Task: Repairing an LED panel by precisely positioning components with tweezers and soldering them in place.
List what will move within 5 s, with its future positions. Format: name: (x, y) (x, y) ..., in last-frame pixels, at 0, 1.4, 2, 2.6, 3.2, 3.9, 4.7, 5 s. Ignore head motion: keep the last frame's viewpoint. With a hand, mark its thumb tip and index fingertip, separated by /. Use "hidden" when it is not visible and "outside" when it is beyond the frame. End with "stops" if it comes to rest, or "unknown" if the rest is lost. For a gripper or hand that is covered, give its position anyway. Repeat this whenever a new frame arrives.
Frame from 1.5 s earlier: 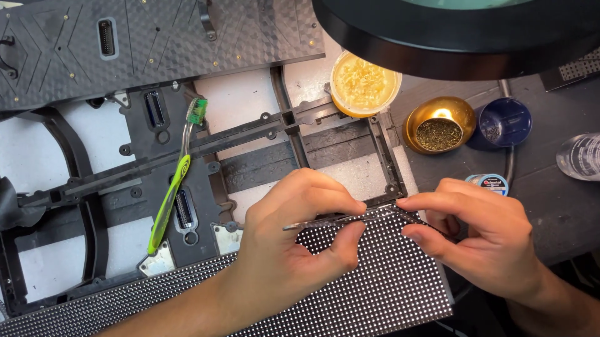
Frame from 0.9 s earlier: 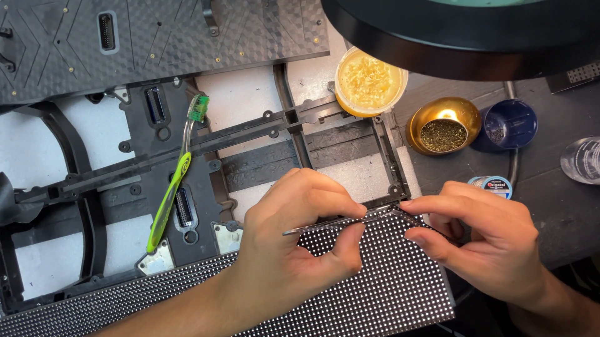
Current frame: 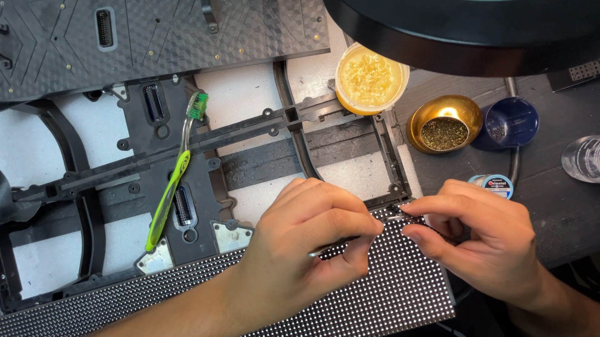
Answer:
black metal tweezers: (351, 239) (356, 272) (356, 270) (359, 267) (370, 274) (378, 283) (372, 276) (361, 273)
left hand: (374, 237)/(377, 231) (383, 262)/(388, 249) (382, 268)/(375, 262) (384, 280)/(378, 259) (388, 259)/(377, 274) (396, 276)/(383, 288) (395, 266)/(383, 272) (386, 287)/(381, 271)
right hand: (406, 230)/(405, 210) (408, 221)/(403, 214) (412, 229)/(405, 217) (414, 227)/(408, 217) (420, 230)/(414, 220) (423, 232)/(418, 221) (424, 229)/(417, 220) (426, 234)/(420, 222)

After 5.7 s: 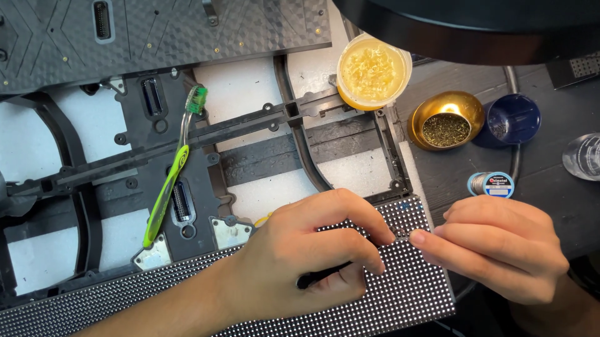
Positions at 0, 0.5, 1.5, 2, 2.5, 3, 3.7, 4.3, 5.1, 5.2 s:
black metal tweezers: (343, 265) (343, 260) (343, 234) (350, 249) (350, 243) (385, 221) (409, 237) (402, 235) (394, 232) (393, 231)
left hand: (363, 257)/(377, 269) (361, 254)/(375, 261) (351, 245)/(362, 230) (342, 258)/(363, 252) (348, 255)/(366, 250) (406, 230)/(401, 218) (430, 241)/(425, 235) (422, 240)/(419, 230) (421, 229)/(415, 223) (419, 228)/(413, 222)
right hand: (438, 247)/(422, 232) (430, 248)/(422, 230) (427, 225)/(431, 200) (415, 239)/(416, 213) (426, 224)/(423, 209) (451, 205)/(446, 193) (440, 202)/(435, 193) (433, 197)/(433, 192) (429, 202)/(430, 190) (428, 201)/(430, 191)

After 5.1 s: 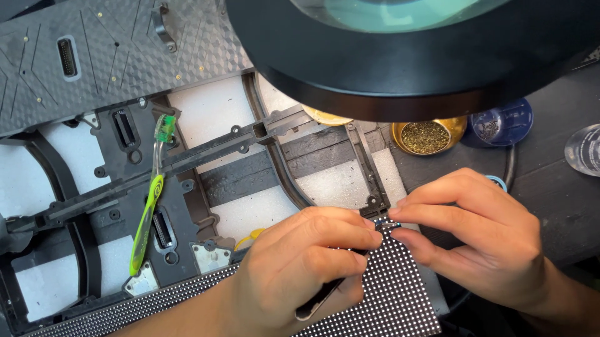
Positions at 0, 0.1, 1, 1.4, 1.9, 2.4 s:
left hand: (367, 272)/(361, 265) (366, 271)/(359, 264) (365, 276)/(362, 266) (361, 275)/(354, 263) (359, 262)/(353, 260) (364, 256)/(355, 254)
right hand: (393, 228)/(394, 215) (392, 227)/(393, 216) (392, 226)/(391, 220) (398, 227)/(397, 217) (402, 215)/(395, 214) (401, 219)/(396, 217)

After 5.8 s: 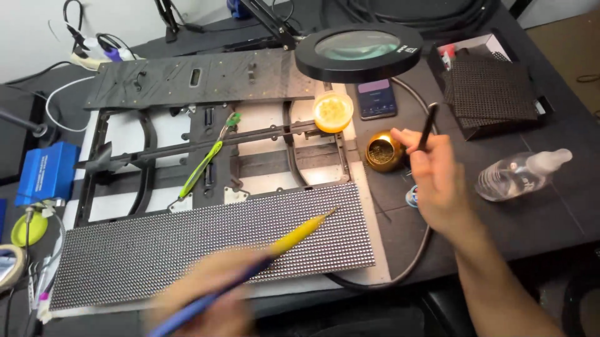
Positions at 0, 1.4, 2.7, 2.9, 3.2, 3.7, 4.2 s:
black metal tweezers: (427, 131) (409, 165) (381, 160) (382, 162) stops
yellow and blue soldering iron: (267, 256) (207, 248) (324, 200) (328, 208) (331, 212) stops
left hand: (269, 274)/(279, 258) (173, 264)/(170, 242) (330, 207)/(332, 203) (337, 217)/(336, 209) (337, 218)/(338, 213) stops
right hand: (418, 153)/(407, 143) (389, 174)/(388, 165) (362, 170)/(357, 161) (363, 171)/(357, 164) stops

